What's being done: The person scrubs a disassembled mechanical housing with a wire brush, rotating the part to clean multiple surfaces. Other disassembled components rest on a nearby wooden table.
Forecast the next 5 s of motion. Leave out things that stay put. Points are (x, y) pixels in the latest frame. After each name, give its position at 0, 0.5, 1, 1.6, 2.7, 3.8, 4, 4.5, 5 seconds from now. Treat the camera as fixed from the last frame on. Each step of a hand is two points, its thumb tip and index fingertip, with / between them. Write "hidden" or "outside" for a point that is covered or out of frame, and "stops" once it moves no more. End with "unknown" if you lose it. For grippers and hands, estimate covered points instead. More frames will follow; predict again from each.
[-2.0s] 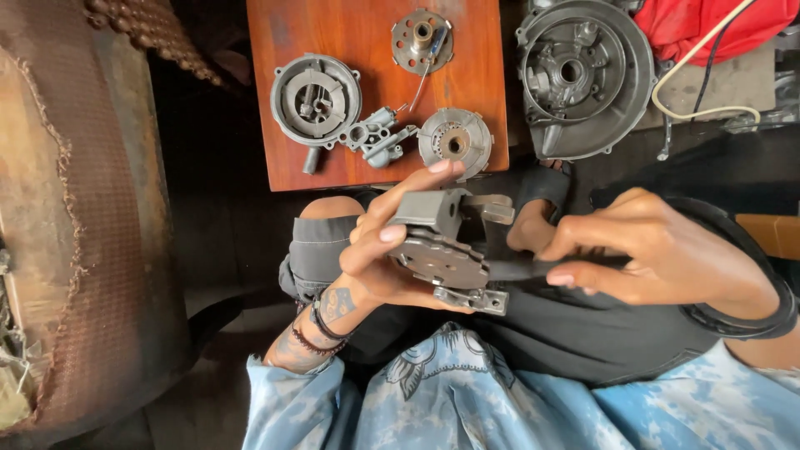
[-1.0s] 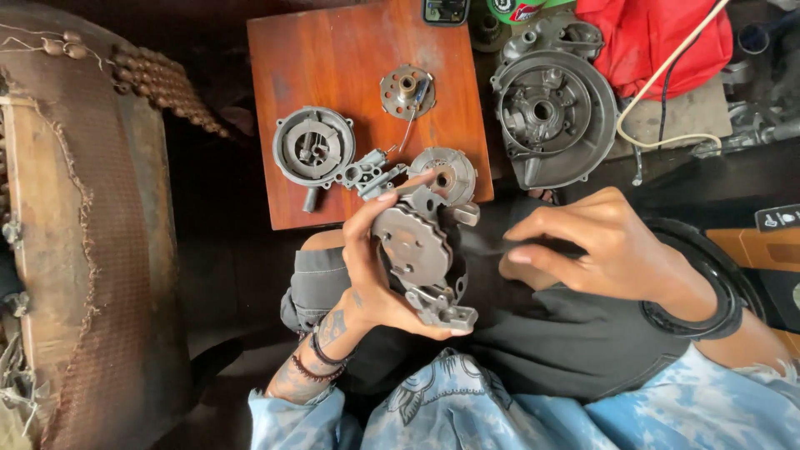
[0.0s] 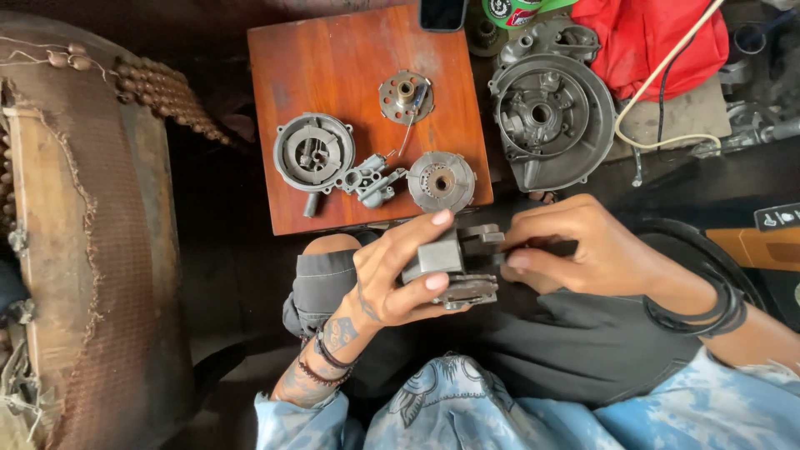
gray metal housing with toothed disc: (455, 267) (431, 263) (464, 261) (469, 267) (458, 266) (466, 264) (474, 274) (473, 265) (470, 258)
black wire brush: (502, 255) (514, 241) (510, 247) (514, 246) (502, 250) (513, 241) (500, 256) (513, 244) (515, 234)
left hand: (470, 309)/(440, 274) (476, 297)/(401, 261) (480, 303)/(456, 262) (482, 309)/(460, 264) (488, 312)/(448, 261) (477, 308)/(458, 267) (475, 303)/(473, 283) (476, 283)/(481, 272) (477, 302)/(463, 264)
right hand: (511, 256)/(507, 257) (534, 242)/(524, 244) (509, 256)/(509, 261) (524, 251)/(528, 247) (511, 253)/(509, 248) (518, 251)/(521, 243) (510, 264)/(507, 269) (523, 248)/(520, 246) (526, 242)/(530, 235)

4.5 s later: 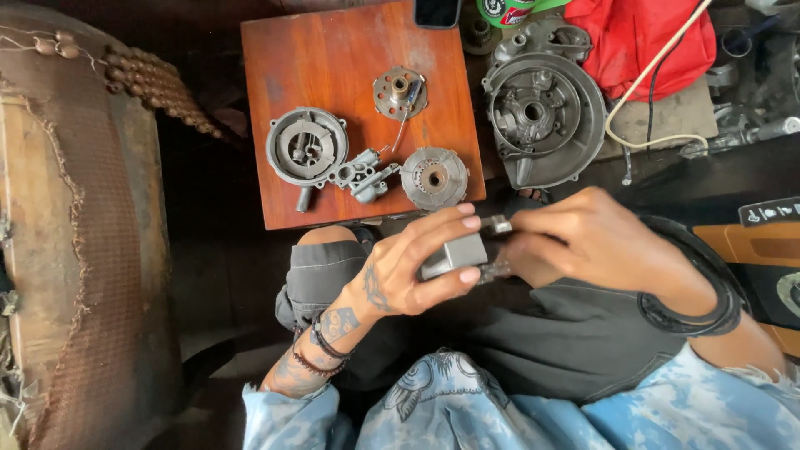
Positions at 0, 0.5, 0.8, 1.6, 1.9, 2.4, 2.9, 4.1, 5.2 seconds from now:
gray metal housing with toothed disc: (466, 254) (463, 247) (466, 259) (447, 254) (427, 245) (405, 222) (418, 234) (459, 230) (441, 225)
black wire brush: (506, 236) (508, 226) (501, 247) (495, 239) (489, 235) (480, 235) (508, 211) (514, 212) (491, 260)
left hand: (469, 273)/(474, 261) (470, 291)/(456, 252) (471, 299)/(461, 265) (480, 306)/(438, 224) (459, 317)/(413, 181) (395, 297)/(407, 160) (448, 315)/(397, 168) (483, 251)/(458, 193) (482, 258)/(426, 187)
right hand: (515, 240)/(513, 238) (519, 234)/(522, 228) (507, 250)/(516, 253) (503, 252)/(514, 244) (492, 247)/(507, 235) (502, 249)/(508, 227) (532, 213)/(542, 201) (519, 231)/(535, 224) (510, 254)/(527, 242)

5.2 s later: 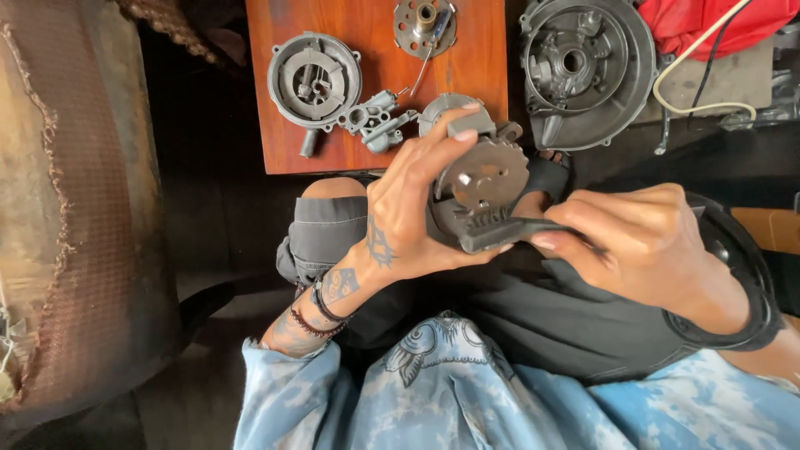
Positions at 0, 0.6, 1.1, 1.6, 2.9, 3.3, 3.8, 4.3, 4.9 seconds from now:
gray metal housing with toothed disc: (478, 185) (492, 190) (490, 191) (494, 187) (501, 185) (496, 183) (487, 188) stops
black wire brush: (525, 229) (553, 195) (565, 182) (552, 198) (554, 197) (554, 196) (562, 191) (564, 193) (538, 212)
left hand: (518, 227)/(466, 137) (521, 220)/(491, 148) (521, 217)/(493, 146) (521, 219)/(490, 145) (519, 216)/(491, 135) (519, 217)/(485, 137) (523, 226)/(471, 131) (524, 229)/(460, 124) (525, 227)/(469, 126)
right hand: (550, 224)/(569, 211) (573, 206)/(588, 199) (585, 194)/(598, 188) (573, 203)/(591, 194) (561, 214)/(572, 207) (573, 207)/(586, 199) (577, 206)/(589, 198) (577, 205)/(590, 198) (553, 224)/(571, 208)

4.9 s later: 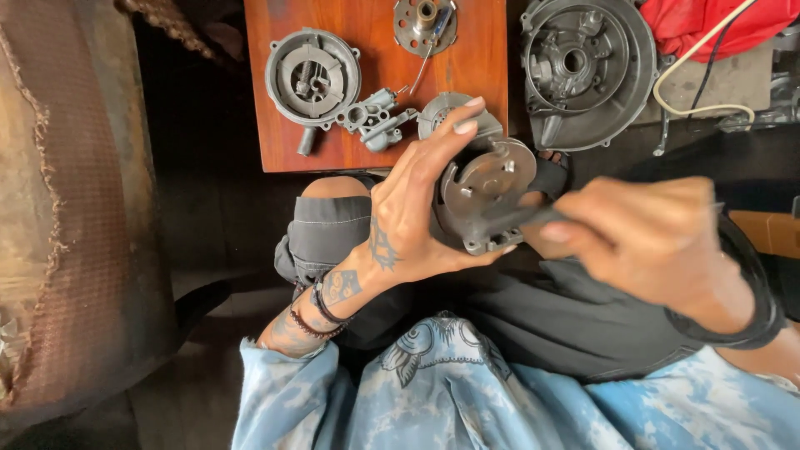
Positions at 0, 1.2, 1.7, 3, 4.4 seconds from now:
gray metal housing with toothed disc: (485, 188) (495, 201) (507, 214) (507, 235) (477, 181)
black wire brush: (538, 216) (602, 169) (592, 184) (605, 162) (578, 174)
left hand: (525, 232)/(470, 131) (529, 249)/(494, 154) (531, 266)/(507, 164) (520, 309)/(510, 180) (520, 239)/(455, 131)
right hand: (553, 229)/(571, 212) (599, 198)/(607, 186) (603, 200)/(598, 194) (555, 247)/(586, 172) (580, 195)/(588, 155)

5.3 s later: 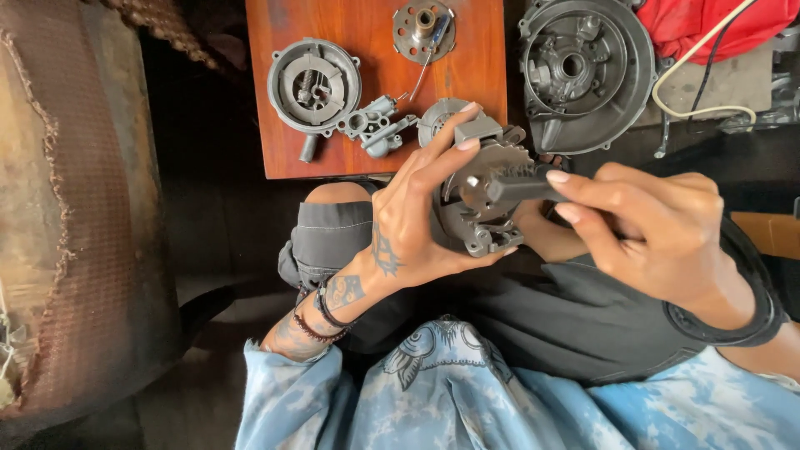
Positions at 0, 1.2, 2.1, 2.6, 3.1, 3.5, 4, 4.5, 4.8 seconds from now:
gray metal housing with toothed disc: (480, 190) (498, 195) (478, 184) (478, 182) (487, 189) stops
black wire brush: (548, 190) (545, 182) (529, 202) (533, 192) (539, 185) (548, 182) (551, 185) stops
left hand: (521, 232)/(472, 147) (522, 231)/(508, 156) (522, 232)/(468, 141) (519, 230)/(467, 141) (521, 233)/(480, 147) stops
right hand: (555, 208)/(543, 191) (595, 172)/(566, 171) (555, 204)/(549, 202) (557, 202)/(548, 193) (552, 200)/(549, 193) (570, 189)/(560, 181) (567, 196)/(560, 183) (572, 191)/(561, 179) (561, 202)/(555, 193)

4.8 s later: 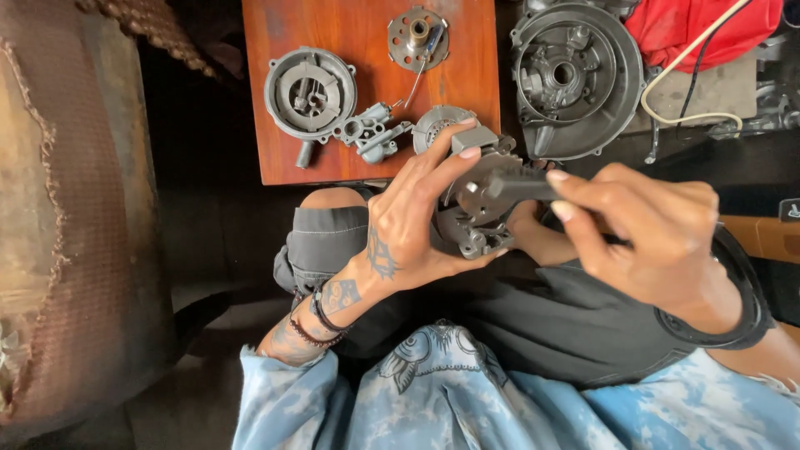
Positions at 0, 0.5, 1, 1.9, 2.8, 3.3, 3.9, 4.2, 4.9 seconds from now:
black wire brush: (542, 190) (542, 188) (549, 185) (510, 219) (540, 196) (530, 198) (537, 198) (531, 198) (511, 226)
right hand: (550, 203)/(544, 195) (552, 206)/(545, 192) (555, 200)/(547, 187) (540, 213)/(531, 207) (558, 203)/(552, 193) (552, 203)/(548, 195) (545, 210)/(538, 199) (545, 212)/(536, 202) (537, 223)/(528, 215)

